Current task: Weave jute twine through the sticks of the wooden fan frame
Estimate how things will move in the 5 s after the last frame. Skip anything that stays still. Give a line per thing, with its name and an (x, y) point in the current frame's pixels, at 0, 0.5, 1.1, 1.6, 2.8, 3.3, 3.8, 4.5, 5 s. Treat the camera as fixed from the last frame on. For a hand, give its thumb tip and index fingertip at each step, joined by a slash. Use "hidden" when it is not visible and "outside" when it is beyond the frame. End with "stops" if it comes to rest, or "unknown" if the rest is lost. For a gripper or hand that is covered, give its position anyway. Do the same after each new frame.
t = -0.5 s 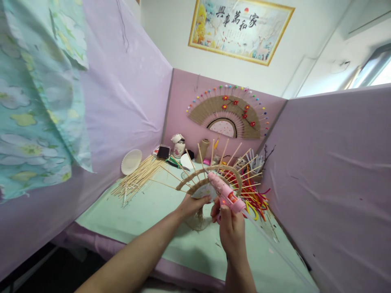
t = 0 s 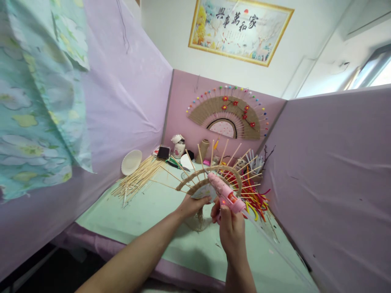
wooden stick fan frame: (206, 182) (207, 182) (206, 183) (205, 177) (187, 156) (186, 156) (183, 163) (190, 170) (190, 171)
pink hot glue gun: (227, 195) (227, 195) (229, 197) (237, 204) (273, 239) stops
length of jute twine: (199, 225) (199, 225) (199, 225) (199, 225) (205, 193) (202, 190) (195, 195) stops
left hand: (214, 198)/(212, 182) (214, 198)/(212, 184) (213, 197)/(212, 188) (211, 194)/(209, 184) (189, 172)/(184, 165) (188, 172)/(183, 165) (192, 175)/(186, 168) (198, 183)/(195, 172) (198, 183)/(195, 172)
right hand: (222, 202)/(214, 216) (222, 202)/(214, 216) (224, 205)/(216, 215) (233, 213)/(222, 213) (201, 221)/(200, 218) (201, 199)/(200, 202) (188, 160)/(187, 161) (194, 160)/(191, 163) (193, 161)/(189, 161)

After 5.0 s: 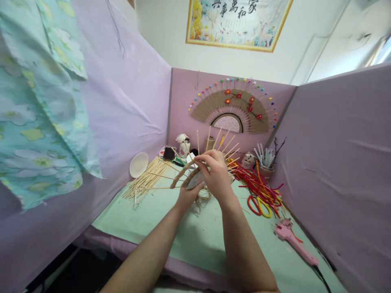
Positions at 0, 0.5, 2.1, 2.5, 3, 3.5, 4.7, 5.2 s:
wooden stick fan frame: (195, 170) (196, 170) (193, 165) (190, 166) (190, 167) (190, 169) hidden (188, 164)
left hand: (205, 182)/(201, 170) (205, 182)/(201, 171) (191, 172)/(192, 163) (189, 172)/(190, 165) (189, 172)/(190, 164) (192, 174)/(193, 167) unknown
right hand: (198, 160)/(194, 161) (199, 159)/(195, 162) (199, 163)/(197, 165) (195, 166)/(191, 167) (196, 166)/(192, 163) (195, 168)/(189, 167) (192, 169)/(189, 164) (196, 167)/(195, 159)

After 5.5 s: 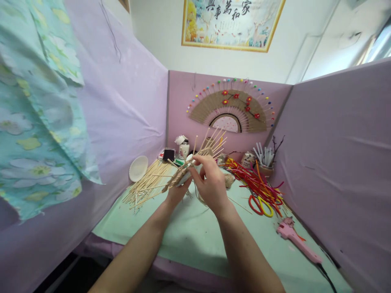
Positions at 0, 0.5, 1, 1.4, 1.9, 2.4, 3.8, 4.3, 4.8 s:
wooden stick fan frame: (189, 169) (189, 173) (189, 173) (191, 168) (198, 170) (194, 178) (188, 173) (190, 175) (192, 176)
right hand: (193, 168)/(192, 158) (193, 167)/(185, 165) (195, 167)/(188, 167) (203, 169)/(194, 155) (224, 182)/(219, 194) (192, 212)/(188, 194) (222, 188)/(221, 188) (229, 187)/(229, 195) (234, 187)/(225, 194)

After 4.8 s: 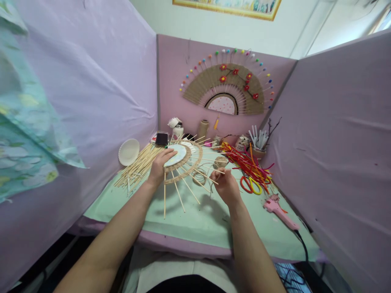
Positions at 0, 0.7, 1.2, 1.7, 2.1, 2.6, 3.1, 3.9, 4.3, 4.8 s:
wooden stick fan frame: (185, 159) (193, 165) (189, 163) (185, 163) (186, 165) (187, 165) (193, 171) (183, 160) (191, 165) (193, 167)
left hand: (174, 161)/(177, 152) (182, 167)/(186, 158) (178, 165)/(182, 155) (177, 164)/(180, 154) (177, 164)/(181, 156) (178, 163)/(182, 156) (185, 171)/(190, 163) (177, 163)/(180, 154) (184, 169)/(186, 159) (185, 170)/(188, 161)
right hand: (228, 169)/(217, 176) (211, 170)/(211, 177) (218, 168)/(221, 168) (230, 167)/(232, 166) (234, 166)/(237, 166) (225, 168)/(229, 167) (214, 170)/(216, 171) (223, 171)/(218, 181) (205, 181)/(205, 175) (204, 181)/(201, 176)

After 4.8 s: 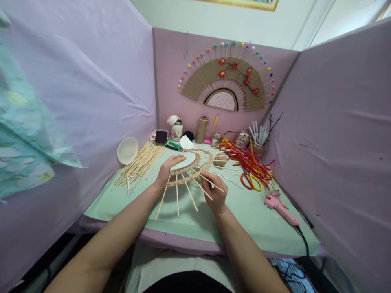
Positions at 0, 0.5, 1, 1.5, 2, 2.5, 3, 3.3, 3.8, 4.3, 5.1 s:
wooden stick fan frame: (192, 164) (192, 165) (193, 165) (190, 162) (201, 171) (204, 171) (202, 180) (196, 183) (181, 176) (182, 179) (183, 181)
length of jute twine: (200, 176) (200, 176) (200, 176) (200, 176) (207, 179) hidden hidden hidden (201, 175) (219, 179) (218, 179)
left hand: (184, 168)/(187, 158) (185, 168)/(188, 160) (185, 169)/(189, 160) (183, 166)/(186, 157) (187, 171)/(192, 163) (184, 169)/(193, 164) (179, 157)/(182, 159) (182, 167)/(185, 167) (176, 160)/(179, 164) (179, 161)/(179, 164) (180, 163)/(180, 165)
right hand: (203, 178)/(200, 173) (204, 179)/(201, 175) (203, 180)/(199, 174) (211, 181)/(208, 179) (208, 168)/(202, 167) (210, 168)/(206, 168) (206, 168)/(201, 171) (202, 170)/(196, 173) (226, 168)/(224, 161) (234, 163)/(235, 164) (224, 167)/(226, 168)

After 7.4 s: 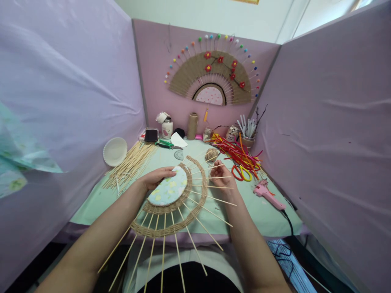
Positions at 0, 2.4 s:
left hand: (178, 175)/(182, 172) (182, 151)/(187, 153)

